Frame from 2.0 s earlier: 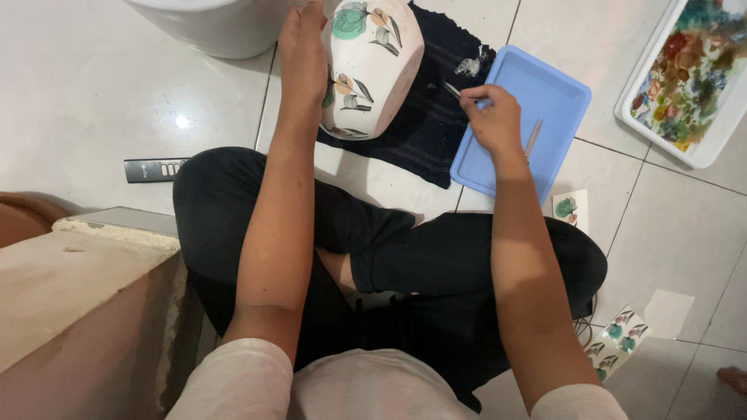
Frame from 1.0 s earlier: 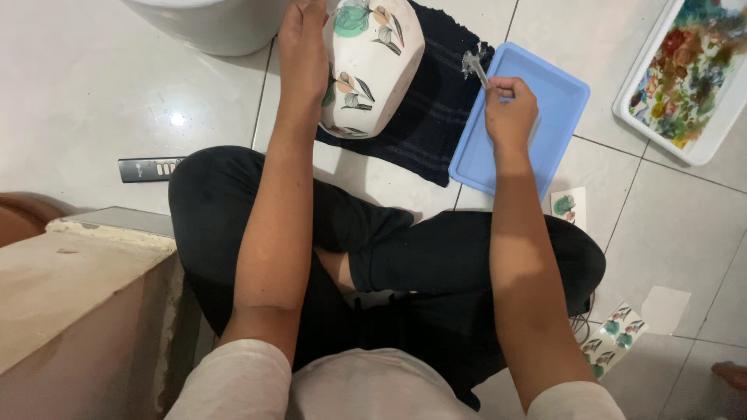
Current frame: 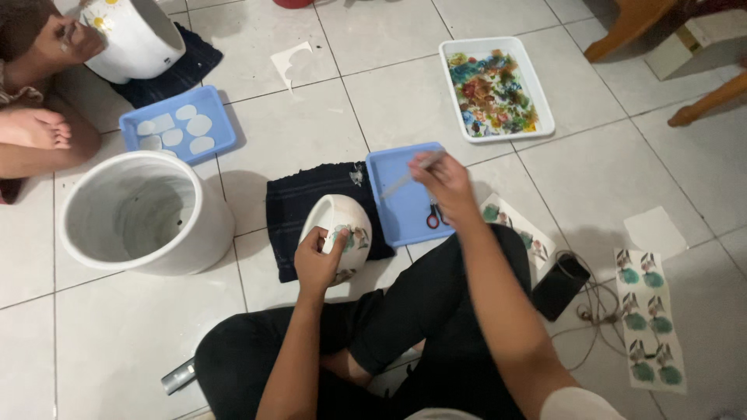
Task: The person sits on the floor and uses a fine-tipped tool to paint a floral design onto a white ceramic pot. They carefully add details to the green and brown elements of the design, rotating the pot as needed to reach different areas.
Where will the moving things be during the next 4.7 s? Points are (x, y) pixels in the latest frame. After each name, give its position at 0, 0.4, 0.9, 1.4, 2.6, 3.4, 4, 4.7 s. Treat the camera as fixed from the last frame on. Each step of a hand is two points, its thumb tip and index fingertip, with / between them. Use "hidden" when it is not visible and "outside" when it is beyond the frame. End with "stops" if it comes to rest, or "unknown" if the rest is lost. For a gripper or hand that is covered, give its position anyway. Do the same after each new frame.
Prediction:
slim metal craft knife: (413, 174) (412, 213) (378, 214) stops
left hand: (347, 234)/(333, 244) (319, 222)/(312, 234) (335, 230)/(332, 227) (335, 235)/(326, 235) (337, 238)/(328, 233) (336, 240)/(327, 234) (333, 238)/(322, 234) (329, 236)/(319, 234)
right hand: (411, 174)/(420, 165) (419, 205)/(423, 202) (372, 209)/(381, 201) (372, 206)/(387, 205) (370, 206)/(383, 204) (373, 204)/(386, 202) stops

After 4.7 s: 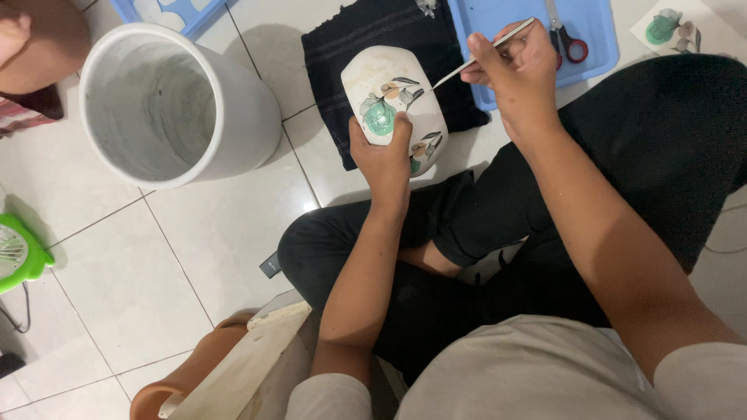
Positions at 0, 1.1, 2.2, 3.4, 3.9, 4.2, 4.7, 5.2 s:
white ceramic pot with floral design: (396, 105) (398, 104) (377, 109) (369, 118) (374, 106) (352, 103) (352, 101) (344, 104)
slim metal craft knife: (480, 56) (470, 64) hidden outside (461, 44) outside (421, 38) (414, 62)
left hand: (400, 113)/(386, 109) (404, 111)/(389, 102) (336, 110)/(345, 104) (317, 88)/(341, 84) (328, 89)/(345, 81) (311, 73)/(337, 99) (337, 85)/(342, 98) (324, 84)/(327, 101)
right hand: (474, 42)/(497, 40) (467, 45)/(486, 52) unknown

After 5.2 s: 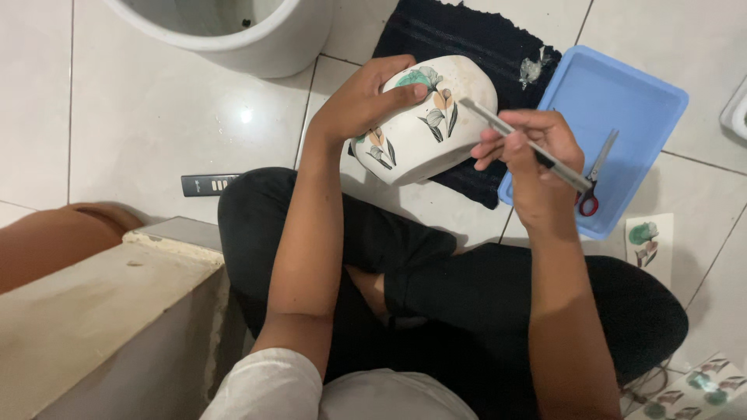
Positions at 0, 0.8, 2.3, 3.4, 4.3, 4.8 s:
slim metal craft knife: (525, 145) (483, 180) (488, 178) (482, 181) (544, 138) (534, 145)
left hand: (429, 86)/(410, 98) (431, 91)/(410, 99) (429, 88)/(404, 98) (424, 76)/(400, 89) (440, 101)/(403, 99) (445, 117)/(412, 109)
right hand: (509, 134)/(503, 121) (465, 162)/(472, 156) (468, 162)/(470, 157) (465, 161)/(469, 165) (521, 133)/(513, 141) (497, 134)/(497, 144)

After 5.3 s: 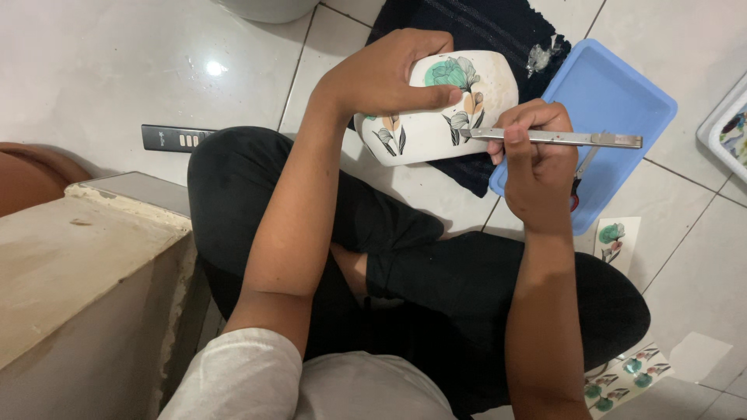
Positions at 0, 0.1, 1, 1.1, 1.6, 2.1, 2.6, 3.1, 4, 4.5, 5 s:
slim metal craft knife: (553, 138) (553, 138) (556, 127) (556, 127) (564, 118) (565, 114) (554, 150) (515, 168) stops
left hand: (465, 95)/(427, 81) (465, 95)/(428, 81) (466, 97)/(431, 82) (467, 97)/(431, 82) (469, 99)/(435, 83) (469, 98)/(432, 81) (467, 81)/(428, 71) (462, 71)/(423, 66) stops
right hand: (515, 123)/(513, 129) (514, 122)/(513, 130) (520, 115)/(514, 126) (520, 115)/(512, 127) (523, 111)/(523, 116) (525, 106)/(526, 114) (500, 122)/(529, 136) (493, 134)/(499, 145) (496, 136)/(509, 144) stops

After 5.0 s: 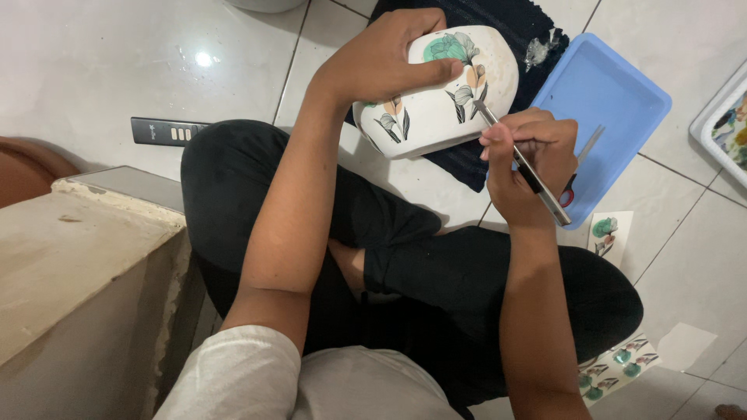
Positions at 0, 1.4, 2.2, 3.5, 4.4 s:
slim metal craft knife: (522, 162) (514, 166) (502, 169) (538, 147) (547, 130)
left hand: (461, 63)/(424, 57) (464, 103)/(456, 40) (465, 93)/(457, 32) (482, 69)/(461, 36) (486, 78)/(466, 48)
right hand: (500, 126)/(514, 133) (497, 128)/(514, 139) (487, 131)/(500, 143) (508, 115)/(509, 127) (516, 106)/(512, 119)

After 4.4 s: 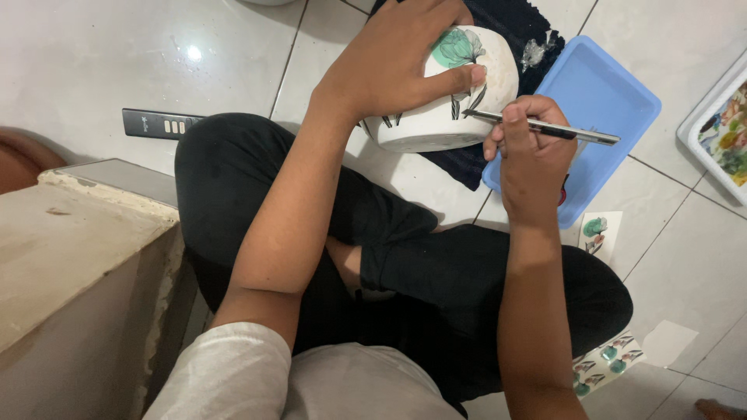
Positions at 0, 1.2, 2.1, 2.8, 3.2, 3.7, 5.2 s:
white ceramic pot with floral design: (446, 89) (447, 90) (445, 90) (443, 90) (441, 89) (439, 93) (435, 104)
slim metal craft knife: (542, 126) (539, 124) (540, 128) (537, 134) (536, 136) (537, 134) (586, 76)
left hand: (484, 72)/(464, 42) (487, 73)/(464, 41) (465, 92)/(463, 46) (468, 93)/(461, 47) (468, 90)/(461, 45) (454, 123)/(465, 41) (423, 143)/(448, 63)
right hand: (511, 102)/(507, 115) (516, 99)/(513, 110) (509, 106)/(511, 124) (499, 115)/(503, 130) (499, 118)/(504, 132) (514, 116)/(514, 134) (580, 64)/(570, 53)

